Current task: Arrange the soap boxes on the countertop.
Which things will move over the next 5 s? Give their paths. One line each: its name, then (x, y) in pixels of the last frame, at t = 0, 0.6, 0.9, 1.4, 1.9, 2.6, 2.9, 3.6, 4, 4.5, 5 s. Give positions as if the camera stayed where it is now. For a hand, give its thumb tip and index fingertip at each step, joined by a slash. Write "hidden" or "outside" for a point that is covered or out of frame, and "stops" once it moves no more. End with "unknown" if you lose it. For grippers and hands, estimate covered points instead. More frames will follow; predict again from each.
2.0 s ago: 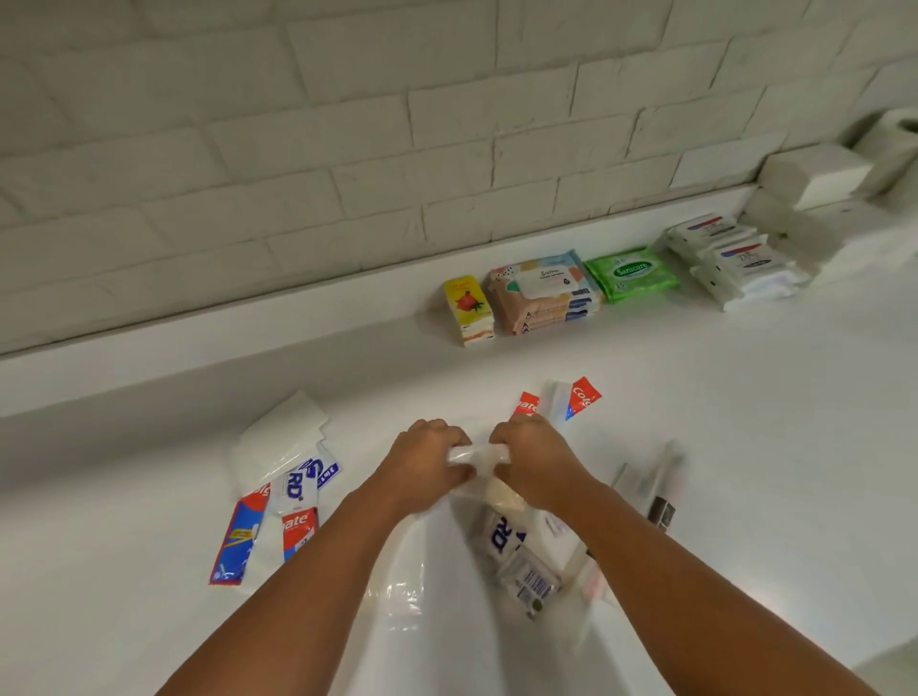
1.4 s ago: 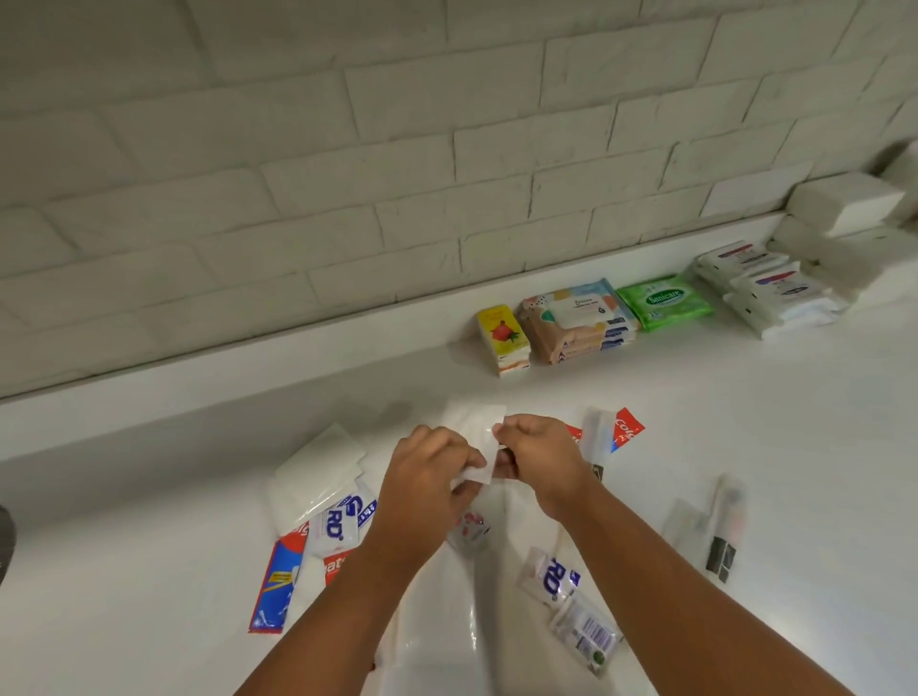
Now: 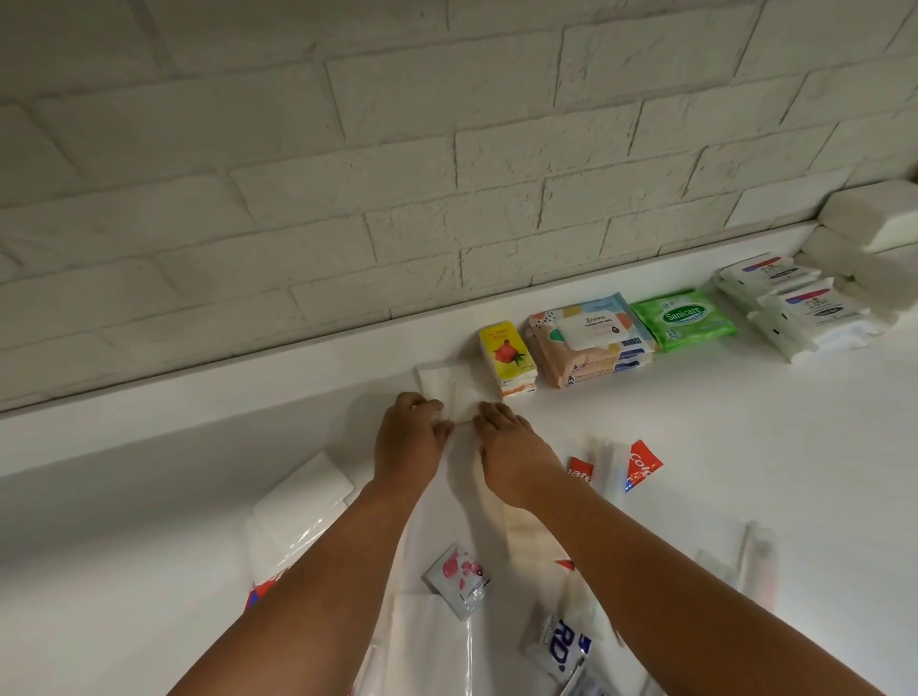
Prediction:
white packet in clear wrap: hidden hidden (536, 517) (547, 524) (539, 443) (490, 428) (456, 395) (457, 386) (457, 391) (454, 404) (454, 404)
left hand: (446, 424)/(436, 409) (495, 493)/(483, 464) (532, 540)/(512, 474) (540, 541)/(541, 523) (512, 454)/(517, 449) (483, 468)/(473, 435) (442, 421)/(443, 441) (443, 402)/(436, 421) (429, 400)/(414, 401) (420, 572)/(409, 547) (422, 636)/(423, 603)
right hand: (487, 447)/(475, 408) (531, 485)/(529, 453) (549, 538)/(558, 484) (551, 543)/(554, 503) (564, 438)/(560, 440) (505, 425)/(496, 419) (487, 404)/(472, 393) (482, 434)/(484, 395) (484, 432)/(484, 395) (446, 573)/(440, 537) (443, 690)/(449, 583)

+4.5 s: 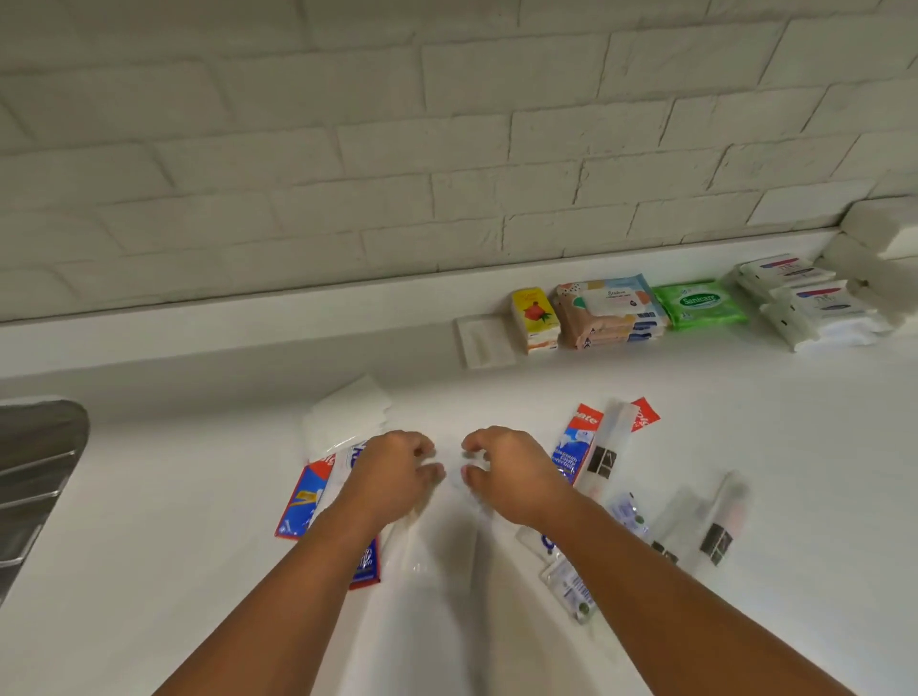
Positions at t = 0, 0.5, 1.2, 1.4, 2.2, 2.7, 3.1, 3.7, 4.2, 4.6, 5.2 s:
white packet in clear wrap: (438, 538) (448, 542) (483, 445) (483, 441) (484, 354) (484, 345) stops
white packet in clear wrap: hidden hidden (438, 560) (438, 560) (438, 560) (438, 560) (438, 560) (438, 560) (441, 567) (448, 531) (463, 426)
left hand: (442, 465)/(434, 450) (438, 513)/(441, 492) (444, 455)/(452, 446) (466, 482)/(474, 471) (464, 361)/(459, 353) (470, 344)/(460, 343) (469, 341)/(457, 343) (452, 426)/(457, 413) (439, 572)/(444, 498) (449, 551)/(446, 521) (448, 455)/(450, 446)
right hand: (464, 463)/(462, 441) (451, 553)/(464, 479) (499, 429)/(490, 480) (512, 449)/(496, 448) (525, 373)/(514, 355) (513, 370)/(508, 355) (511, 368)/(508, 356) (468, 451)/(462, 427) (451, 564)/(449, 497) (455, 550)/(456, 518) (483, 430)/(478, 445)

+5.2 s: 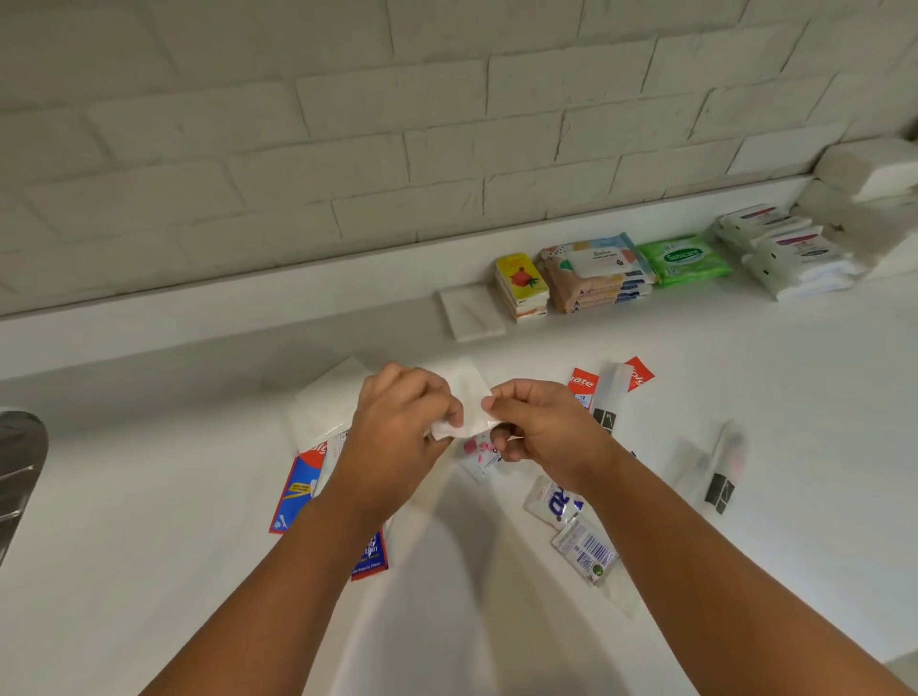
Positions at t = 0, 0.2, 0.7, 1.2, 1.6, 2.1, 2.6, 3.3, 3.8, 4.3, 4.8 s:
white packet in clear wrap: (462, 397) (462, 380) (469, 346) (473, 310) (472, 311) (469, 309) (469, 309) (469, 309) hidden hidden hidden
white packet in clear wrap: (326, 400) (326, 400) (326, 400) (326, 400) (326, 400) (335, 395) (344, 391) (383, 361) (444, 315) (472, 309) (472, 309)
left hand: (450, 428)/(453, 418) (455, 432)/(454, 387) (448, 365)/(438, 355) (459, 322)/(459, 324) (455, 323)/(456, 329) (386, 344)/(384, 338) (340, 411)/(312, 374) (344, 366)/(357, 357) (411, 330)/(420, 326) (449, 320)/(451, 330) (457, 319)/(453, 335)
right hand: (485, 399)/(481, 415) (496, 391)/(489, 394) (497, 355)/(492, 355) (509, 338)/(503, 314) (507, 339)/(500, 329) (457, 344)/(462, 322) (367, 391)/(371, 369) (404, 341)/(398, 375) (465, 335)/(465, 337) (502, 334)/(507, 321) (501, 334)/(501, 330)

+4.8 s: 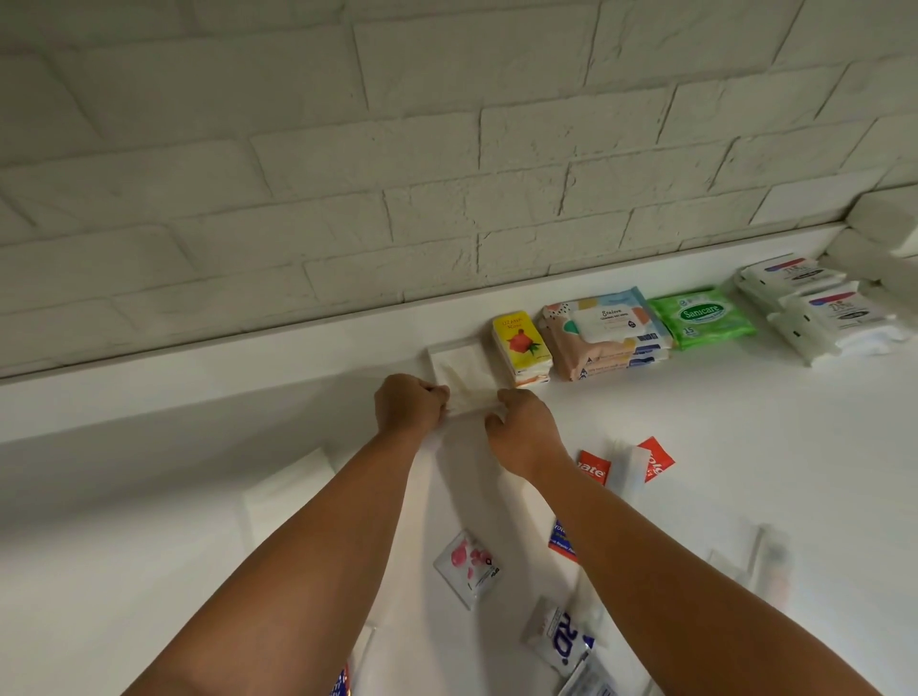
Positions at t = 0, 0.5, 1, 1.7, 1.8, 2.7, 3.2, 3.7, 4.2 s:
white packet in clear wrap: (287, 492) (287, 492) (320, 481) (335, 463) (354, 461) (461, 376) stops
left hand: (448, 387)/(443, 406) (382, 416)/(387, 417) (299, 504)/(281, 452) (298, 470)/(305, 459) (313, 475)/(320, 468) (441, 406)/(443, 414) (449, 395)/(449, 417) (448, 391)/(447, 417) (404, 438)/(408, 434)
right hand: (497, 413)/(498, 403) (424, 443)/(427, 420) (334, 481)/(345, 456) (364, 439)/(360, 475) (366, 452)/(363, 491) (498, 404)/(492, 396) (497, 407)/(496, 394) (495, 411)/(488, 405) (444, 457)/(446, 438)

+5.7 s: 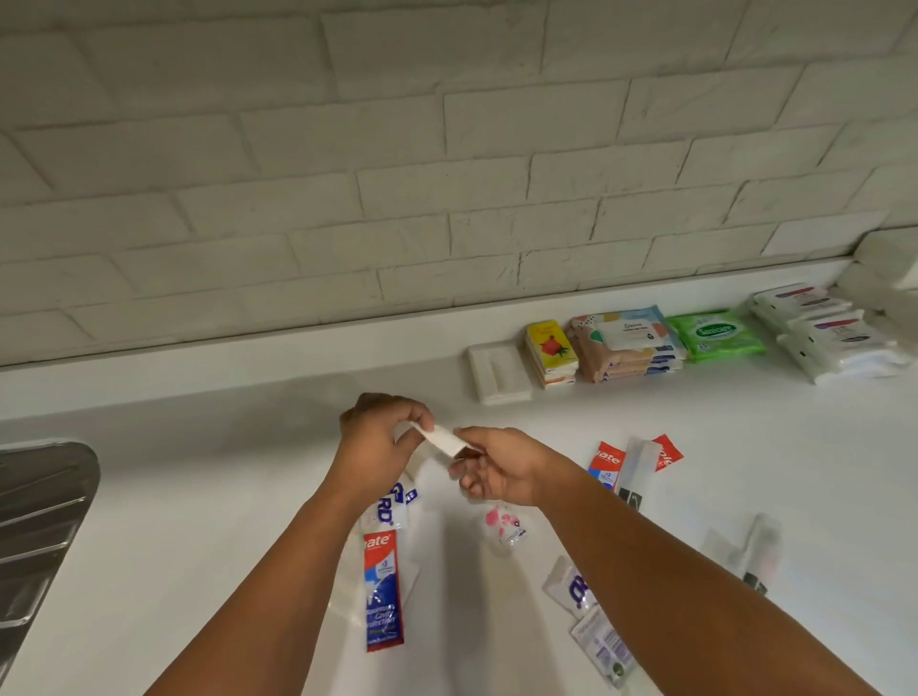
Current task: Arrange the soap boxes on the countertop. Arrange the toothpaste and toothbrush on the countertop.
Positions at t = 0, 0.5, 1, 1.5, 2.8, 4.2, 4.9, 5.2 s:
white packet in clear wrap: (445, 441) (506, 385) (504, 369) (504, 369) (499, 375) (499, 375) hidden hidden
white packet in clear wrap: (354, 588) hidden hidden hidden hidden (467, 464) (497, 372) (499, 372)
left hand: (422, 433)/(429, 424) (474, 404)/(484, 402) (489, 379)/(486, 385) (486, 377)/(480, 395) (358, 608)/(330, 561) (422, 496)/(426, 483) (491, 386)/(494, 398) (492, 384)/(494, 407)
right hand: (454, 437)/(451, 459) (531, 404)/(527, 407) (541, 406)/(538, 389) (537, 407)/(520, 402) (358, 632)/(367, 594) (490, 474)/(481, 480) (548, 402)/(536, 383) (539, 410)/(527, 404)

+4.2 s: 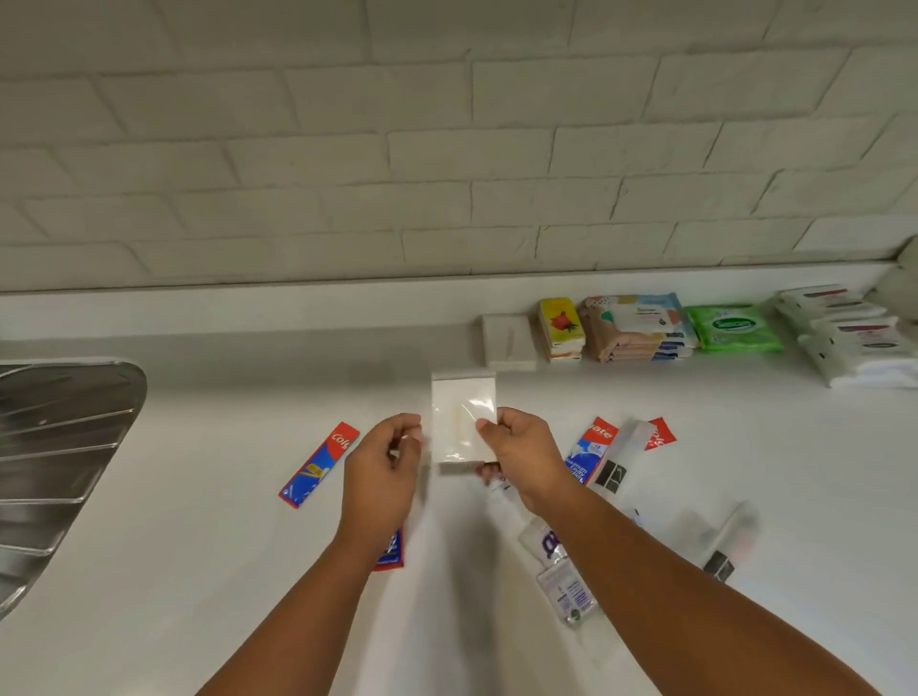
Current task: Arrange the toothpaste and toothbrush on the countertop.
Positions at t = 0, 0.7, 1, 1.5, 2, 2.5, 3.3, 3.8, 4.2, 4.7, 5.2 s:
white packet in clear wrap: (463, 419) (507, 341) stops
red and blue Colgate toothpaste sachet: (390, 550) (390, 550) (390, 550) (390, 550) (390, 550) (390, 550) (392, 498) (414, 435) (437, 391) (458, 350) (462, 341)
left hand: (414, 434)/(420, 425) (497, 351)/(498, 362) (498, 350)/(497, 372) (497, 348)/(490, 371) (499, 374)/(490, 373) (401, 475)/(397, 461) (383, 484)/(380, 471) (409, 438)/(409, 434) (431, 399)/(432, 396) (459, 358)/(454, 362) (465, 345)/(453, 359)
right hand: (480, 425)/(472, 430) (548, 372)/(541, 354) (540, 379)/(529, 373) (535, 377)/(525, 366) (524, 399)/(532, 379) (429, 487)/(436, 459) (393, 509)/(396, 514) (425, 447)/(412, 444) (454, 418)/(439, 412) (473, 393)/(462, 383) (467, 397)/(467, 370)

